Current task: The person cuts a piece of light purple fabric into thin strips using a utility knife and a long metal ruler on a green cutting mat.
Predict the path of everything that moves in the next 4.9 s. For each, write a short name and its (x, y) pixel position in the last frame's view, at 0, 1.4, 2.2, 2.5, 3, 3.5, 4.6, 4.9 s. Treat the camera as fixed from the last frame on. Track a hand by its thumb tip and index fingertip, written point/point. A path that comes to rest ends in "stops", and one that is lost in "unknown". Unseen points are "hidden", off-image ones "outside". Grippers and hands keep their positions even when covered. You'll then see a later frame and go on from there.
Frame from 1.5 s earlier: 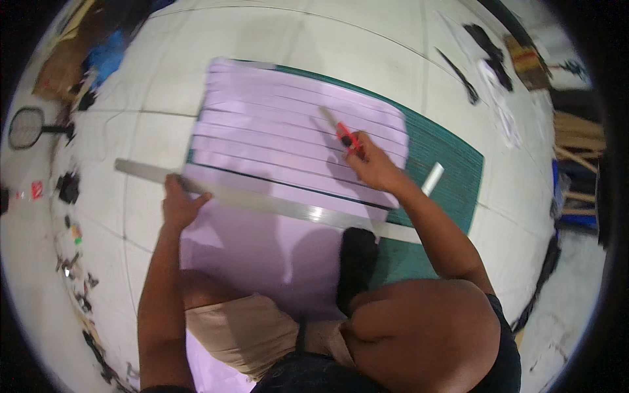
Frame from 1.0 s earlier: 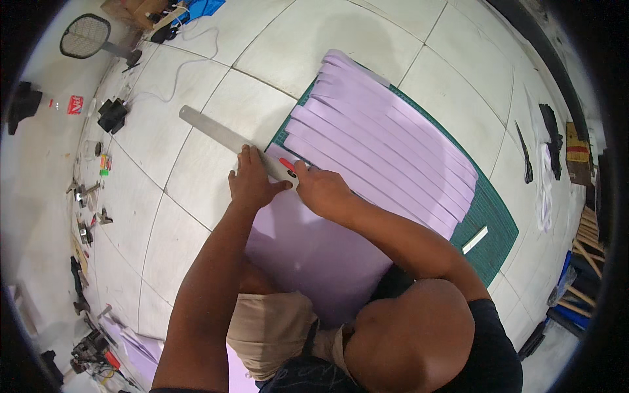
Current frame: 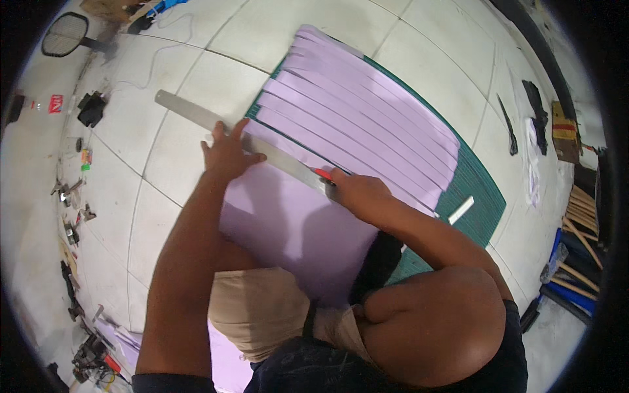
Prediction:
red utility knife: (324, 175) (268, 146) (309, 165) (391, 218) (448, 245) (275, 147) (367, 200) (432, 245)
left hand: (261, 158)/(244, 118) (261, 163)/(224, 119) (262, 160)/(245, 118) (256, 159)/(241, 118) (256, 160)/(240, 119) (262, 160)/(225, 115) (259, 159)/(243, 119) (256, 157)/(241, 117)
right hand: (343, 190)/(341, 182) (284, 161)/(286, 154) (325, 181)/(320, 167) (404, 232)/(400, 219) (458, 255)/(458, 246) (289, 164)/(293, 155) (384, 216)/(380, 204) (442, 257)/(440, 247)

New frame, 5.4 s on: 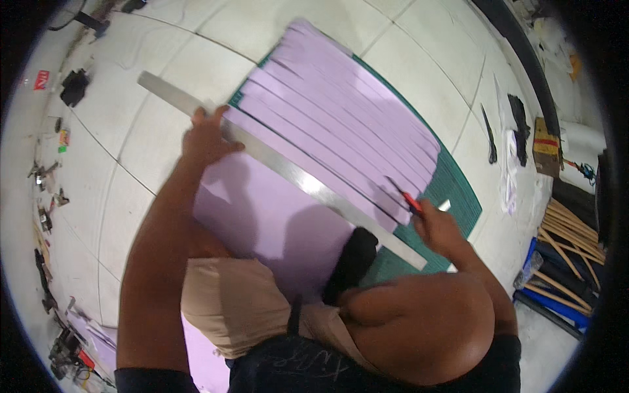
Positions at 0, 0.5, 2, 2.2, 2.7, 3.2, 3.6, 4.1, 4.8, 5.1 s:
red utility knife: (411, 202) (238, 129) (431, 238) (366, 182) (250, 143) (236, 131) (274, 151) (406, 247) (286, 160) (251, 146)
left hand: (237, 149)/(224, 107) (239, 152)/(210, 104) (230, 144)/(211, 105) (236, 149)/(214, 113) (235, 150)/(220, 110) (233, 150)/(223, 108) (235, 148)/(225, 105) (234, 147)/(221, 104) (227, 117)/(212, 117) (228, 117)/(212, 118)
right hand: (416, 220)/(421, 208) (251, 148)/(255, 139) (438, 250)/(440, 243) (376, 196)/(379, 187) (265, 159)/(269, 151) (256, 148)/(254, 138) (290, 167)/(287, 157) (419, 260)/(417, 251) (301, 176)/(302, 167) (270, 162)/(270, 152)

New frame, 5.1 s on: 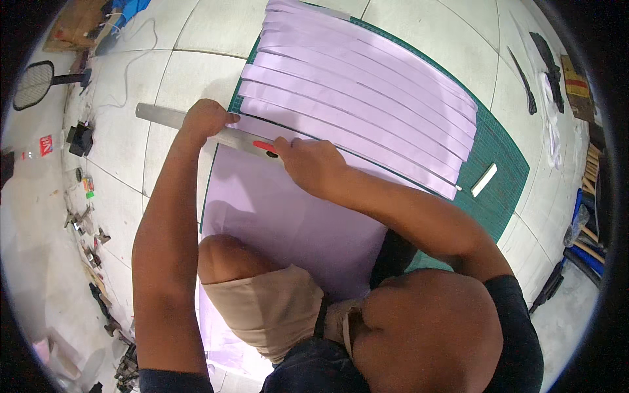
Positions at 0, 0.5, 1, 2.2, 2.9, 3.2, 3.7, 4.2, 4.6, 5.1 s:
red utility knife: (266, 147) (253, 136) (295, 149) (251, 131) (280, 150) (255, 140) (255, 136) (274, 140) (356, 173) (450, 219)
light purple fabric strip: (270, 132) (270, 132) (270, 132) (270, 132) (270, 132) (270, 132) (265, 124) (279, 125) (337, 155) (344, 155)
left hand: (237, 121)/(221, 125) (238, 122)/(221, 119) (237, 117)/(223, 119) (243, 118)/(226, 116) (237, 113)/(223, 115) (238, 115)/(224, 116) (240, 114)/(228, 117) (240, 110)/(231, 112) (235, 106)/(229, 107) (226, 107)/(218, 108)
right hand: (291, 160)/(289, 149) (276, 148)/(275, 139) (317, 163)/(314, 152) (275, 146)/(274, 137) (306, 165)/(305, 152) (282, 156)/(278, 140) (281, 152)/(278, 138) (294, 154)/(292, 144) (376, 186)/(374, 175) (466, 233)/(463, 224)

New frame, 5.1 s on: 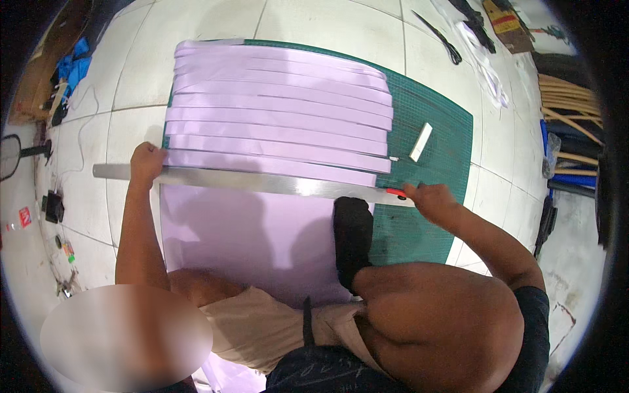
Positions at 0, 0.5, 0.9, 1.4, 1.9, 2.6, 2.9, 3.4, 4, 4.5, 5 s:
red utility knife: (397, 193) (380, 175) (376, 160) (375, 162) (372, 167) (393, 189) (395, 195) (390, 196) (396, 188) (389, 189) (390, 196)
long metal ruler: (254, 183) (254, 183) (254, 183) (254, 183) (254, 183) (259, 185) (260, 193) (257, 195) (254, 189) (262, 189) (269, 195)
left hand: (162, 153)/(156, 156) (159, 157)/(155, 155) (164, 157)/(159, 151) (163, 155)/(158, 151) (164, 157)/(155, 150) (148, 171)/(128, 185) (148, 180)/(145, 184) (158, 182)/(135, 190) (205, 194)/(170, 180) (211, 193)/(168, 178) (205, 200)/(161, 188)
right hand: (418, 200)/(413, 192) (370, 186)/(384, 182) (362, 175)/(374, 170) (363, 172)/(375, 170) (357, 181)/(375, 176) (382, 209)/(395, 189) (382, 214)/(396, 193) (381, 220)/(394, 198) (382, 214)/(397, 195) (377, 210)/(393, 196) (380, 209)/(392, 198)

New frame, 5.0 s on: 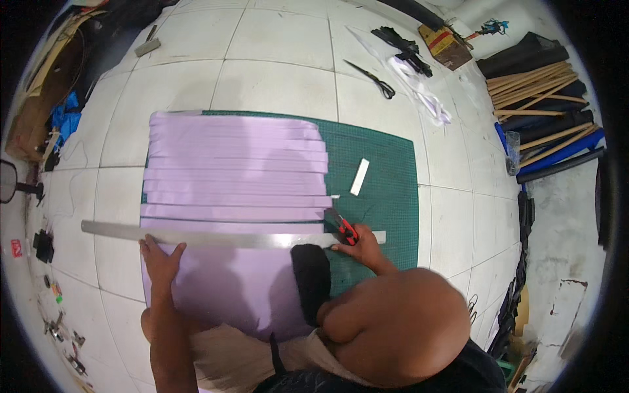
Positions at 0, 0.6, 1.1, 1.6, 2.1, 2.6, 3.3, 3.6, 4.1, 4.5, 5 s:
red utility knife: (346, 230) (374, 162) (336, 185) (331, 189) (333, 188) (278, 152) (159, 173) stops
long metal ruler: (236, 240) (241, 244) (240, 245) (240, 245) (239, 245) (202, 241) (166, 235) stops
small white rectangular block: (360, 177) (359, 179) (324, 210) (321, 212) (322, 211) (255, 188) (152, 208) stops
right hand: (338, 243)/(349, 232) (362, 171)/(368, 166) (325, 202)/(330, 191) (321, 204)/(325, 195) (322, 204)/(325, 193) (266, 173)/(273, 162) (157, 192)/(162, 182) stops

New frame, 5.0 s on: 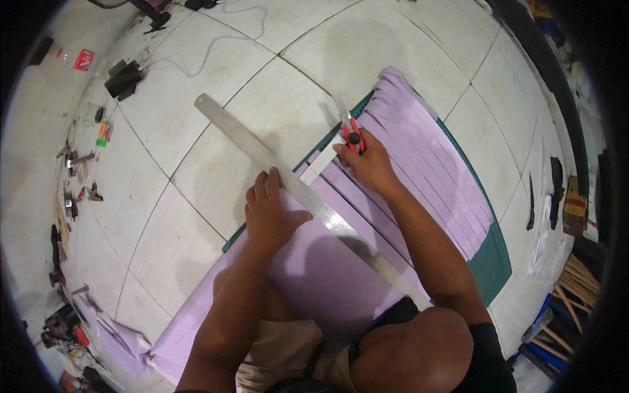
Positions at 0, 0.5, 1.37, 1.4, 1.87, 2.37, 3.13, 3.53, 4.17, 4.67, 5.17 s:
red utility knife: (352, 134) (351, 133) (362, 133) (366, 134) (475, 258) (462, 271) (455, 267) (455, 268) (486, 263) (326, 193) (308, 190)
long metal ruler: (311, 201) (307, 203) (328, 217) (330, 220) (378, 261) (394, 270) (390, 269) (387, 268) (337, 218) stops
small white rectangular block: (321, 162) (318, 162) (332, 164) (335, 166) (449, 273) (442, 286) (440, 284) (440, 285) (463, 294) (472, 292) (472, 292)
left hand: (304, 214)/(268, 168) (308, 215)/(271, 169) (313, 210)/(275, 163) (312, 209)/(274, 163) (302, 206)/(267, 153) (295, 198)/(260, 146) (287, 194)/(254, 144) (286, 194)/(252, 144) (291, 202)/(264, 160) (298, 204)/(271, 159) (300, 205)/(284, 153)
right hand: (336, 148)/(344, 141) (337, 147)/(344, 143) (345, 147)/(353, 141) (350, 150)/(358, 143) (461, 261)/(464, 255) (450, 275)/(453, 269) (444, 272)/(448, 264) (443, 272)/(447, 266) (477, 263)/(480, 262) (336, 215)/(339, 203) (321, 207)/(322, 198)

